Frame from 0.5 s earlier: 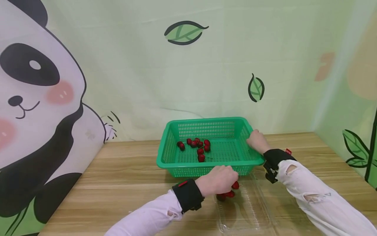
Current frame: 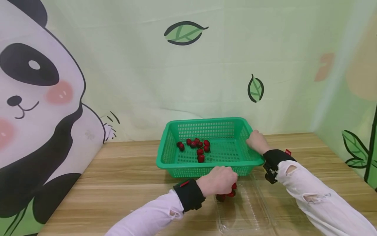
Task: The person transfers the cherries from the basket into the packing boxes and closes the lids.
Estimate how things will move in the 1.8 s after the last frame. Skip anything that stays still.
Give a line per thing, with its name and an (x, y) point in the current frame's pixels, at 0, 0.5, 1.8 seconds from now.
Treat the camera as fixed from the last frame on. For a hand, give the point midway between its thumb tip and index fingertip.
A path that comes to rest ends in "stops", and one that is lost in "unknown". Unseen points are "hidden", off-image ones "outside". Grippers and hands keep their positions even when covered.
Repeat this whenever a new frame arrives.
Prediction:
left hand: (224, 179) (223, 179) (227, 171)

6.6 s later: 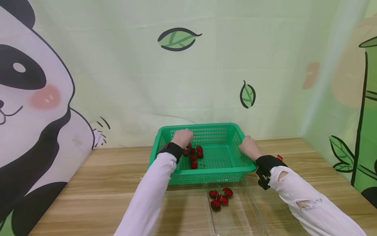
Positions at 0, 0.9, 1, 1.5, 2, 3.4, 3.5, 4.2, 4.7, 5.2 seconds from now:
pair of red cherries: (187, 149) (184, 141) (186, 140) (190, 136) (199, 135) (235, 173) (236, 175) (238, 184) (237, 192) (237, 198)
left hand: (186, 138) (183, 132) (183, 132) (185, 127) (193, 125) (226, 160) (227, 162) (232, 171) (234, 179) (234, 185)

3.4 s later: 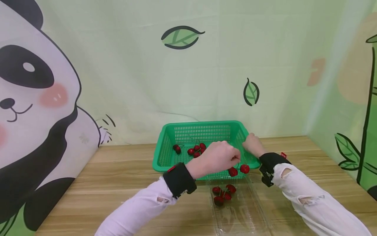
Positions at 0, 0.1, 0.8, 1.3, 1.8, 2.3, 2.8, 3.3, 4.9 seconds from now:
pair of red cherries: (239, 170) (239, 172) (241, 181) (241, 189) (240, 195) (239, 196) (239, 200) hidden (241, 205)
left hand: (229, 157) (230, 159) (235, 168) (237, 176) (237, 182) (233, 179) (233, 187) unknown

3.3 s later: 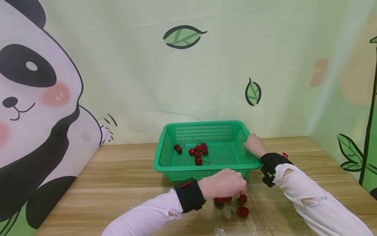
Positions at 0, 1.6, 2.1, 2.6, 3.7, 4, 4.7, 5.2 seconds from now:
pair of red cherries: (195, 150) (195, 150) (195, 150) (195, 150) (195, 150) (194, 150) (195, 143) (199, 139)

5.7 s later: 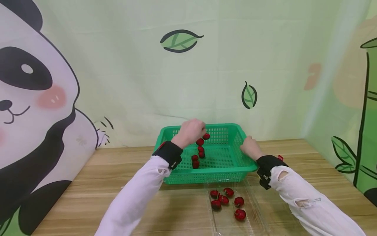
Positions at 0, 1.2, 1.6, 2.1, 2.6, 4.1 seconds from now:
pair of red cherries: (203, 139) (219, 159) (223, 171) (226, 184) (228, 199) (225, 218)
left hand: (198, 130) (212, 147) (215, 156) (219, 166) (225, 179) (227, 197)

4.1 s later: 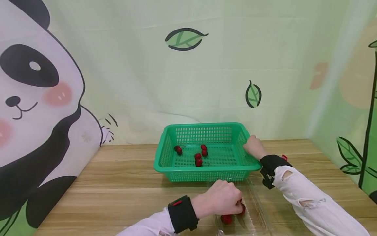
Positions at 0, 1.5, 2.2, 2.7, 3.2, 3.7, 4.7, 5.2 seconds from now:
left hand: (229, 195) (227, 196) (210, 146) (197, 139) (197, 137) (196, 145) (196, 151) (194, 152)

